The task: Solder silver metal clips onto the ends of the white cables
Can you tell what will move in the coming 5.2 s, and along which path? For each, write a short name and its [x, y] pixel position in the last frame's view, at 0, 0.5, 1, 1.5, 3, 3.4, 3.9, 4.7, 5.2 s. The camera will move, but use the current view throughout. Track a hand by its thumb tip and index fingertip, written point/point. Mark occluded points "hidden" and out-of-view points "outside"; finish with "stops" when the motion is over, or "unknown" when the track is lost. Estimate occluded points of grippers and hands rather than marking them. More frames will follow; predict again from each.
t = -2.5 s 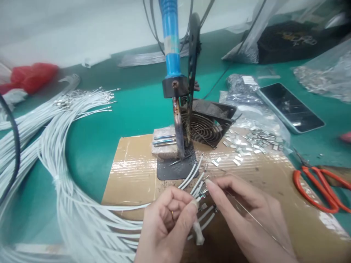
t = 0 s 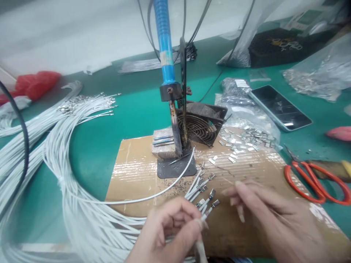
thin solder wire: [226, 175] [249, 226] [251, 227] [250, 227] [241, 224] [251, 207] [258, 194] [239, 215] [239, 215]
white cable: [178, 230] [176, 216] [178, 216] [178, 216] [168, 214] [173, 219] [162, 204] stops
silver metal clip: hidden [197, 206] [198, 206] [199, 206] [195, 207] [203, 182] [208, 165] [193, 197] [195, 199]
left hand: [208, 210]/[203, 227] [200, 202]/[194, 218] [202, 201]/[190, 218] [205, 205]/[190, 218] [200, 199]/[188, 210] [200, 210]/[192, 215] [188, 188]/[182, 199] [192, 190]/[185, 200] [192, 193]/[186, 202]
right hand: [232, 186]/[228, 200] [199, 203]/[192, 205] [200, 205]/[192, 205] [199, 207]/[192, 208] [205, 201]/[202, 216] [204, 203]/[209, 226] [214, 163]/[213, 164] [197, 203]/[190, 197] [197, 202]/[191, 196]

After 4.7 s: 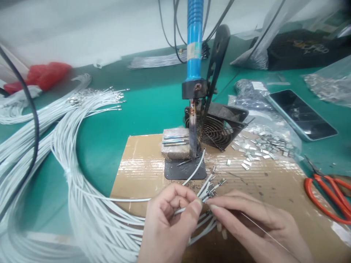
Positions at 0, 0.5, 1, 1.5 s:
thin solder wire: [263, 231] [263, 230] [270, 222] [262, 218]
silver metal clip: [207, 204] [209, 207] [216, 201] [206, 199]
right hand: [210, 211]/[204, 204] [210, 209]/[205, 202] [214, 202]/[215, 200] [211, 203]/[209, 206]

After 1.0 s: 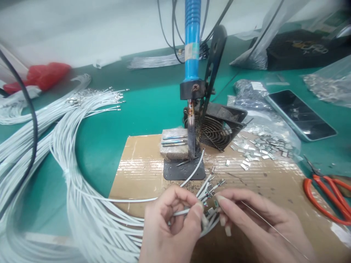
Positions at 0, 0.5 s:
thin solder wire: [269, 224] [260, 219]
silver metal clip: [215, 202] [205, 200]
right hand: [213, 203]/[214, 200] [209, 203]/[208, 207]

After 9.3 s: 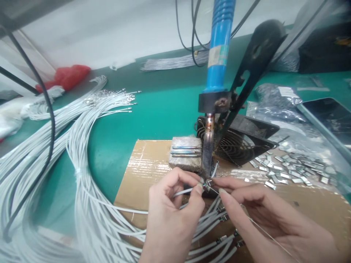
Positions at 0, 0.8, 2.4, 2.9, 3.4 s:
thin solder wire: [261, 228] [263, 230] [272, 255] outside [337, 251]
white cable: [183, 192] [183, 191] [201, 222] hidden hidden
white cable: [137, 212] [137, 212] [137, 212] [163, 230] [207, 261]
left hand: [205, 186]/[204, 192] [203, 184]/[201, 191] [193, 217]/[198, 229] unknown
right hand: [223, 195]/[229, 209] [221, 195]/[227, 209] [268, 200]/[270, 204] [272, 194]/[265, 192] [249, 191]/[248, 193]

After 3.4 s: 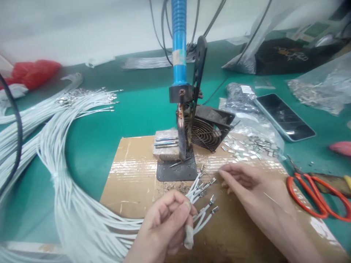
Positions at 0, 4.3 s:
white cable: [178, 213] [188, 255]
left hand: [199, 197]/[196, 216] [204, 213]/[201, 235]
right hand: [220, 170]/[220, 173] [282, 210]/[250, 214]

